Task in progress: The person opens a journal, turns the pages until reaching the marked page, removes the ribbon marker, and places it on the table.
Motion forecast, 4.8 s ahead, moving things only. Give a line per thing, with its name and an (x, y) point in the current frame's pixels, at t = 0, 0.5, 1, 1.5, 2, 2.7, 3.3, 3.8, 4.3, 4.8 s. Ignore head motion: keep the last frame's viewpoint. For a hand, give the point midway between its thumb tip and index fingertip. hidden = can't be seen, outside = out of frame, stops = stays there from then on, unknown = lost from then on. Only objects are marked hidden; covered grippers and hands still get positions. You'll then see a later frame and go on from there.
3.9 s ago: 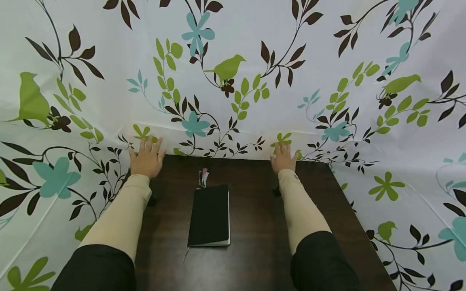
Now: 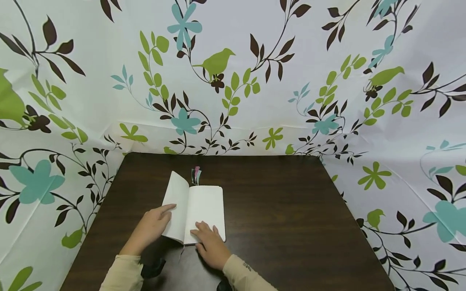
left hand: (167, 211) (164, 212) (167, 212) (167, 211) (166, 211) (166, 203) (163, 205) (165, 210) (164, 213) (161, 204)
right hand: (189, 241) (203, 237) (210, 231) (211, 229) (210, 222) (186, 230) (175, 243) (190, 239) (198, 235) (206, 231)

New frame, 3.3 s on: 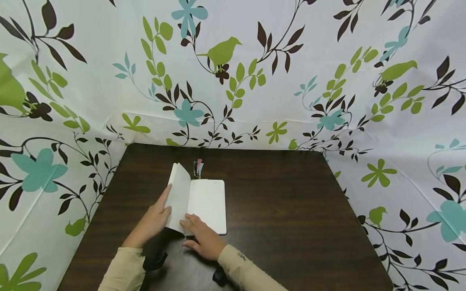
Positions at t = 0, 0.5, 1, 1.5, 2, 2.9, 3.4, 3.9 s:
right hand: (177, 236) (192, 232) (200, 228) (208, 224) (211, 222) (210, 221) (209, 218) (207, 212)

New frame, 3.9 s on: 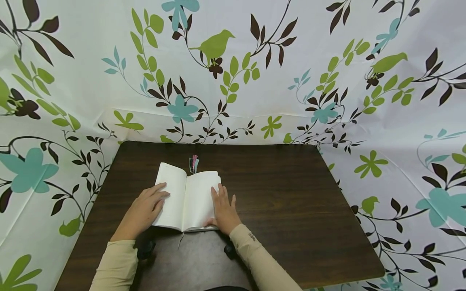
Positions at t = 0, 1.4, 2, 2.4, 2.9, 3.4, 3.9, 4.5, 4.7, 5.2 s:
right hand: (204, 208) (175, 229) (176, 230) (189, 223) (198, 216) (203, 215) (204, 214) (205, 214) (205, 214) (209, 216)

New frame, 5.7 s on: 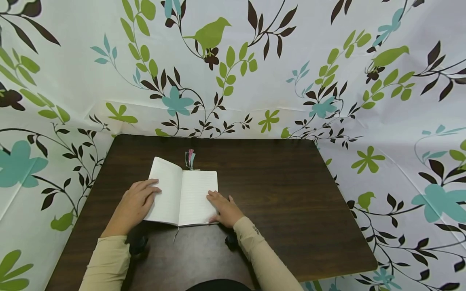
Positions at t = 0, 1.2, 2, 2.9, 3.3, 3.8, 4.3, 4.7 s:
right hand: (204, 211) (204, 200) (190, 205) (170, 226) (180, 223) (196, 211) stops

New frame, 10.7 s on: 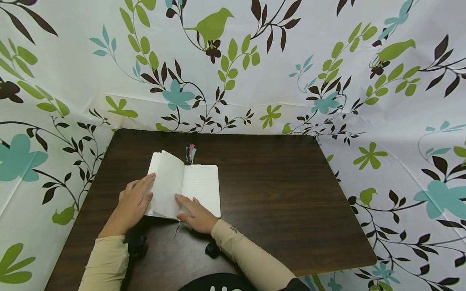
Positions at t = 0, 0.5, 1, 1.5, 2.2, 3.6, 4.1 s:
left hand: (150, 186) (152, 194) stops
right hand: (171, 206) (180, 211) (201, 197) (209, 193) (210, 200) (200, 192) (184, 201)

